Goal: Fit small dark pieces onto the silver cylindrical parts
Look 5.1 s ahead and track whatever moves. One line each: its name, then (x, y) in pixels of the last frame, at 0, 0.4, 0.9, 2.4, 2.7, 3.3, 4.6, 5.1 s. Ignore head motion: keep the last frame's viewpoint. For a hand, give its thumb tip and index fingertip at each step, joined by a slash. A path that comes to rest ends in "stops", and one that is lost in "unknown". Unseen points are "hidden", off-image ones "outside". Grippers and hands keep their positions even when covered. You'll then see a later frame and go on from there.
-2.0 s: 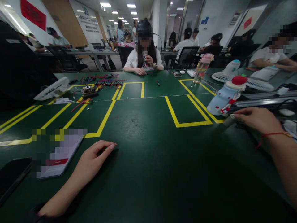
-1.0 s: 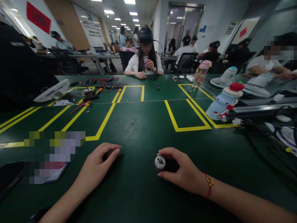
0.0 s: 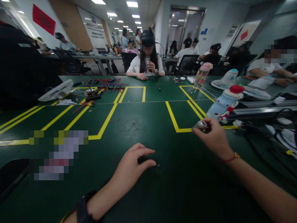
silver cylindrical motor: (200, 127) (223, 124) (223, 125) (223, 125) (215, 125) (162, 163) (227, 122) (227, 126)
small dark ring: (159, 165) (159, 165) hidden (227, 119) (208, 131) (162, 162) (159, 165) hidden
left hand: (155, 162)/(155, 152) (121, 143)/(122, 142) (124, 145)/(124, 143) (123, 145)/(123, 144) (123, 145)/(123, 144) (134, 148)/(135, 146) (117, 144)/(118, 143) (120, 145)/(121, 145)
right hand: (195, 130)/(201, 123) (213, 123)/(228, 117) (172, 150)/(170, 147) (227, 122)/(228, 120) (213, 124)/(219, 120) (164, 176)/(161, 154) (221, 124)/(232, 121) (165, 164)/(163, 160)

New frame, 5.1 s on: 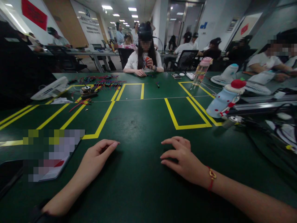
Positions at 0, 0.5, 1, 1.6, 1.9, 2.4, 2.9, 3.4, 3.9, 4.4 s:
silver cylindrical motor: (229, 123) (229, 123) (229, 123) (229, 123) (229, 123) (228, 120) (161, 162) (162, 162) (197, 127) hidden
left hand: (118, 143)/(119, 143) (117, 143)/(119, 144) (117, 144)/(118, 145) (116, 145)/(118, 145) (116, 145)/(117, 145) (116, 145)/(118, 145) (118, 144)/(120, 145) (161, 157)/(163, 158) (159, 165)/(160, 157) (116, 140)/(117, 139)
right hand: (165, 161)/(162, 158) (230, 115)/(233, 118) (232, 117)/(235, 117) (235, 117)/(236, 117) (234, 116)/(236, 117) (223, 118)/(233, 116) (160, 177)/(161, 163) (163, 174)/(160, 154) (193, 132)/(197, 124) unknown

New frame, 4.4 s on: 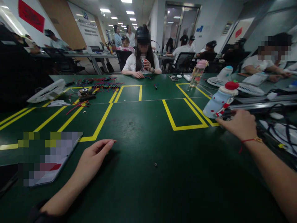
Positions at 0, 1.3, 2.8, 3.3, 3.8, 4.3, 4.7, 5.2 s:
silver cylindrical motor: hidden (227, 123) (159, 158) (160, 158) (191, 130) (226, 119) (228, 124) (228, 124)
small dark ring: (155, 165) (232, 118) (159, 157) (160, 157) (157, 163) (157, 163) (197, 139) (231, 118)
left hand: (113, 142)/(115, 141) (115, 144)/(117, 143) (126, 148)/(128, 146) (155, 152)/(158, 152) (156, 164)/(158, 155) (110, 142)/(112, 139) stops

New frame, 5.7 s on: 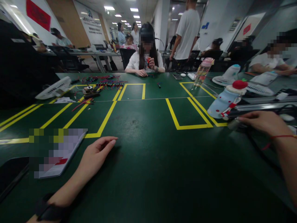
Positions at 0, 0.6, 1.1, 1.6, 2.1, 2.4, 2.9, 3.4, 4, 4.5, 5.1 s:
silver cylindrical motor: (234, 125) (234, 125) (234, 123) (165, 155) (163, 157) (162, 157) (185, 136) (209, 129) (232, 122) stops
small dark ring: (238, 118) (239, 118) hidden hidden hidden (161, 153) (159, 161) (158, 160) (205, 134) (237, 115) (235, 116)
left hand: (116, 141)/(117, 139) (116, 141)/(117, 139) (116, 141)/(117, 139) (116, 141)/(117, 139) (164, 156)/(168, 154) (160, 151)/(162, 152) (158, 162)/(159, 156) (115, 137)/(116, 137) stops
right hand: (239, 119)/(243, 119) (240, 119)/(242, 120) (236, 123)/(242, 121) (170, 163)/(168, 155) (163, 169)/(161, 150) (163, 169)/(159, 152) (183, 139)/(188, 130) unknown

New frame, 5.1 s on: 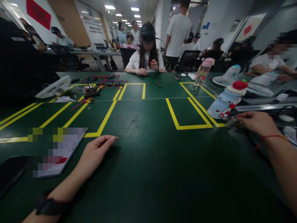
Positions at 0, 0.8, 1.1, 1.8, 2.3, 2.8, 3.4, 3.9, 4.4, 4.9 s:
silver cylindrical motor: (232, 123) (198, 122) (161, 159) (162, 159) (190, 131) (212, 128) (237, 123) stops
small dark ring: (235, 116) hidden hidden (163, 155) (161, 159) (159, 163) hidden hidden (238, 117) hidden
left hand: (115, 138)/(117, 138) (116, 139)/(117, 138) (117, 139)/(118, 138) (160, 154)/(163, 155) (158, 163)/(163, 160) (113, 140)/(115, 139) (115, 143)/(118, 142) stops
right hand: (237, 118)/(237, 117) (198, 128)/(200, 120) (165, 170)/(159, 157) (163, 169)/(160, 155) (187, 134)/(192, 126) unknown

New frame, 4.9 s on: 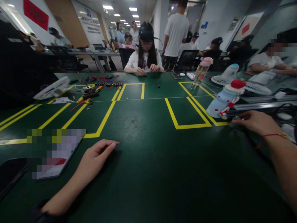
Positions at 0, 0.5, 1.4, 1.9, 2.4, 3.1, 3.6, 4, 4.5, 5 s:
silver cylindrical motor: (235, 122) (174, 143) (162, 160) (189, 132) hidden hidden (230, 122) (230, 122) (232, 120) (164, 158)
small dark ring: hidden hidden (160, 154) (160, 164) (160, 164) hidden hidden hidden hidden (165, 156)
left hand: (116, 144)/(118, 143) (117, 145)/(118, 144) (157, 156)/(160, 155) (157, 163)/(160, 157) (117, 141)/(119, 140) (120, 143)/(122, 143) stops
right hand: (234, 120)/(241, 118) (183, 145)/(175, 134) (163, 172)/(161, 156) (186, 134)/(192, 126) unknown

